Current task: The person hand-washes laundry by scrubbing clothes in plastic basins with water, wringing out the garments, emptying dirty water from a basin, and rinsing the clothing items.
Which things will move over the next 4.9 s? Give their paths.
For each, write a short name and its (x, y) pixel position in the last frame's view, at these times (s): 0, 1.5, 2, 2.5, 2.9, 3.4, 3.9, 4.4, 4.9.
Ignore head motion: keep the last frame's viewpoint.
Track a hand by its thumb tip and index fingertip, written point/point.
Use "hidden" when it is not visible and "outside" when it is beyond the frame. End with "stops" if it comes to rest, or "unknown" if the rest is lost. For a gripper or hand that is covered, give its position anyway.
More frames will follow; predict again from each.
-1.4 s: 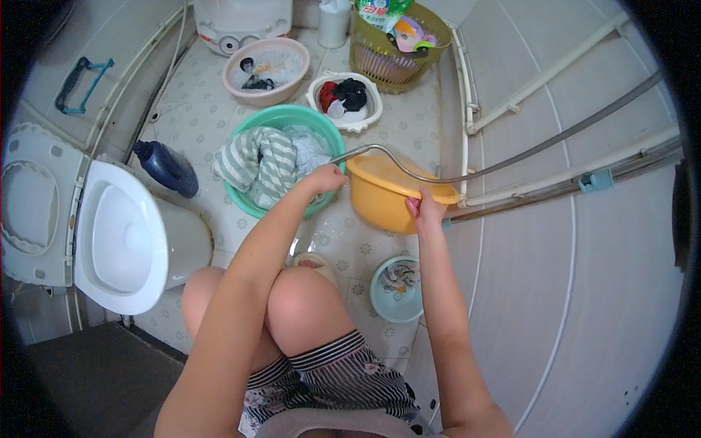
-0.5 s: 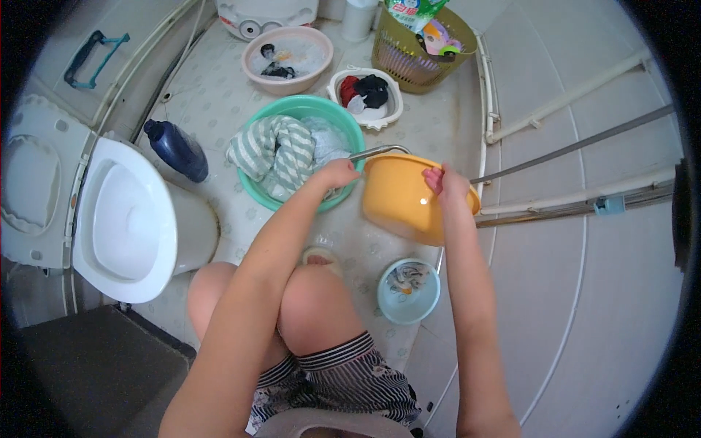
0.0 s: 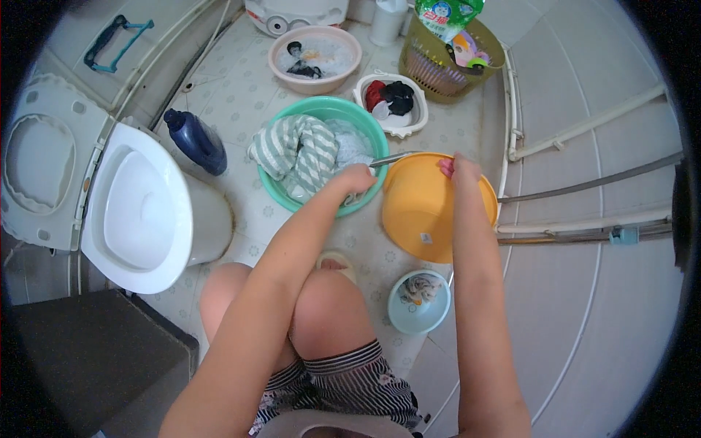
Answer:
yellow plastic basin: (436, 207) (431, 195) (431, 195) (431, 195) (431, 195) (434, 197) (459, 165) (459, 169) (442, 204)
chrome shower head with hose: (379, 162) (383, 176) (409, 179) (444, 207) (426, 211) (443, 219) (467, 209) (465, 212) (411, 211)
left hand: (377, 181)/(367, 182) (299, 172)/(291, 169) (324, 187)/(318, 180) (393, 224)/(390, 219) (430, 227)/(429, 230) (401, 216)/(394, 213) (451, 196)/(451, 190) (441, 187)/(440, 177) (390, 218)/(379, 205)
right hand: (456, 151)/(451, 157) (398, 176)/(398, 170) (421, 204)/(427, 197) (450, 237)/(459, 231) (432, 237)/(440, 232) (446, 244)/(454, 239) (463, 237)/(471, 231) (461, 240)/(469, 233) (420, 226)/(421, 220)

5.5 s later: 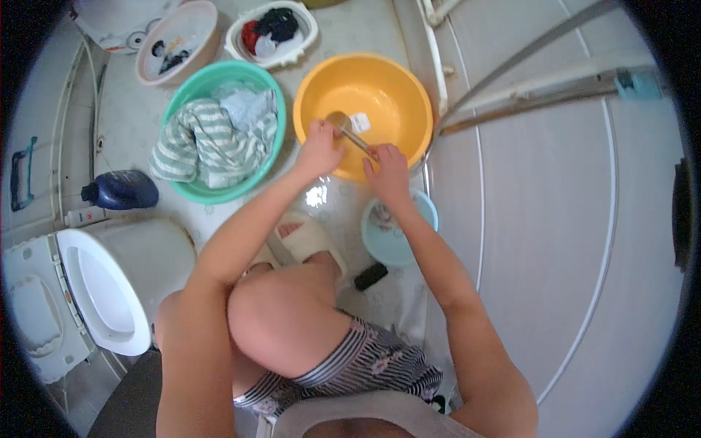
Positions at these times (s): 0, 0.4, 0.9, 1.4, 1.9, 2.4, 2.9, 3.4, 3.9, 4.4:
black scrub brush: (370, 276) (367, 277) (396, 202) (61, 343) (91, 410) hidden hidden hidden hidden hidden
left hand: (340, 145)/(333, 131) (344, 161)/(342, 148) (345, 186)/(333, 166) (54, 367)/(65, 337) (95, 415)/(101, 417) unknown
right hand: (369, 160)/(373, 148) (375, 280)/(371, 273) (387, 219)/(404, 204) (73, 359)/(49, 320) (85, 385)/(75, 368) (48, 354)/(46, 346) (37, 271)/(37, 259) (334, 114)/(338, 107) (260, 124)/(258, 105) (257, 115)/(263, 106)

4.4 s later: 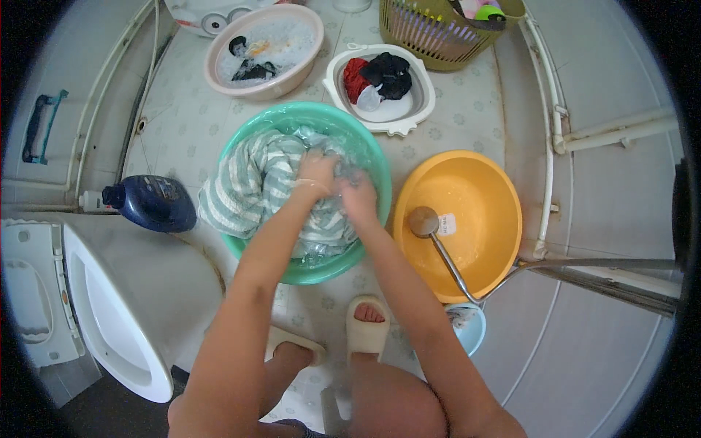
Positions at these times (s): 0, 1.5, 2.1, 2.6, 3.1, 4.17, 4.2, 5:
light blue garment: (342, 166) (321, 196) (264, 151) (301, 194) (307, 193) (328, 200) (327, 201) (504, 231)
left hand: (334, 180)/(331, 162) (318, 190)/(316, 167) (246, 172)/(256, 141) (313, 234)/(318, 212) (309, 217)/(315, 202) (302, 211)/(283, 186) (303, 212)/(284, 189) (314, 226)/(308, 212)
right hand: (339, 182)/(347, 170) (320, 204)/(327, 192) (175, 81)/(224, 29) (331, 219)/(327, 180) (337, 202)/(337, 175) (348, 161)/(316, 165) (345, 163)/(313, 168) (481, 213)/(501, 198)

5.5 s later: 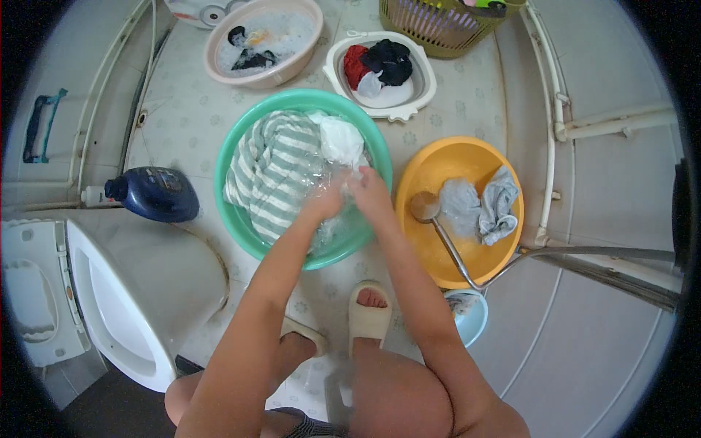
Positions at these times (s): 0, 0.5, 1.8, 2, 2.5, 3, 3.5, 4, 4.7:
white garment with pink print: (342, 148) (345, 185) (292, 170) (275, 178) (330, 192) (340, 173) (353, 173) (333, 147) (496, 179)
white garment: hidden hidden hidden hidden (260, 187) (260, 187) (260, 187) (260, 187) (293, 185)
left hand: (344, 195)/(342, 180) (361, 226)/(371, 220) (232, 164)/(244, 140) (186, 173)/(188, 152) (304, 200)/(308, 185) (342, 167)/(346, 152) (344, 145)/(351, 141) (341, 145)/(321, 132) (298, 204)/(294, 177)
right hand: (349, 179)/(363, 166) (340, 159)/(328, 156) (324, 184)/(321, 144) (319, 169)/(321, 126) (343, 178)/(347, 168) (336, 154)/(342, 147) (368, 148)/(353, 153) (356, 131)/(330, 134) (480, 178)/(499, 176)

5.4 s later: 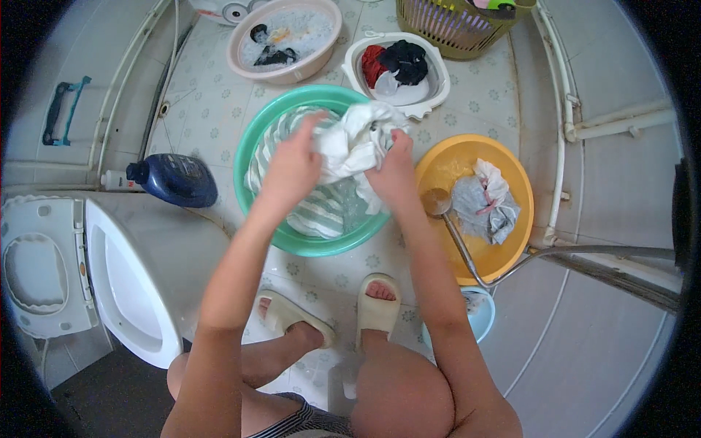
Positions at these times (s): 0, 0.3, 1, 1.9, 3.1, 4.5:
white garment: (356, 142) (364, 165) (361, 118) (357, 159) (347, 214) (490, 192)
long off-white garment: hidden hidden (299, 220) hidden hidden (334, 209)
left hand: (314, 154)/(325, 128) (352, 190)/(347, 178) (312, 145)/(301, 131) (347, 162)/(350, 147) (348, 253)/(365, 246) (320, 207)/(313, 196)
right hand: (364, 161)/(384, 135) (361, 174)/(365, 172) (408, 69)/(397, 57) (339, 187)/(351, 139) (335, 198)/(335, 192) (332, 191)/(338, 187)

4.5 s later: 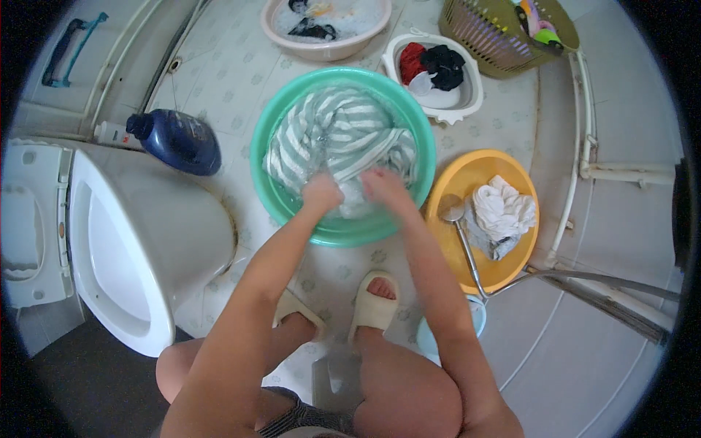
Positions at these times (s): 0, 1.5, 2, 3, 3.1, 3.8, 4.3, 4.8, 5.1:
long off-white garment: (353, 198) (358, 193) (347, 210) (350, 187) (346, 188) (352, 196) (339, 198) (304, 176) (322, 175)
left hand: (334, 194)/(327, 180) (334, 199)/(342, 177) (344, 174)/(341, 127) (337, 203)/(342, 184) (336, 199)/(337, 180) (332, 153)/(340, 132) (293, 141)/(300, 106) (320, 198)/(322, 180) (343, 196)/(350, 183)
right hand: (357, 180)/(360, 176) (385, 184)/(384, 180) unknown

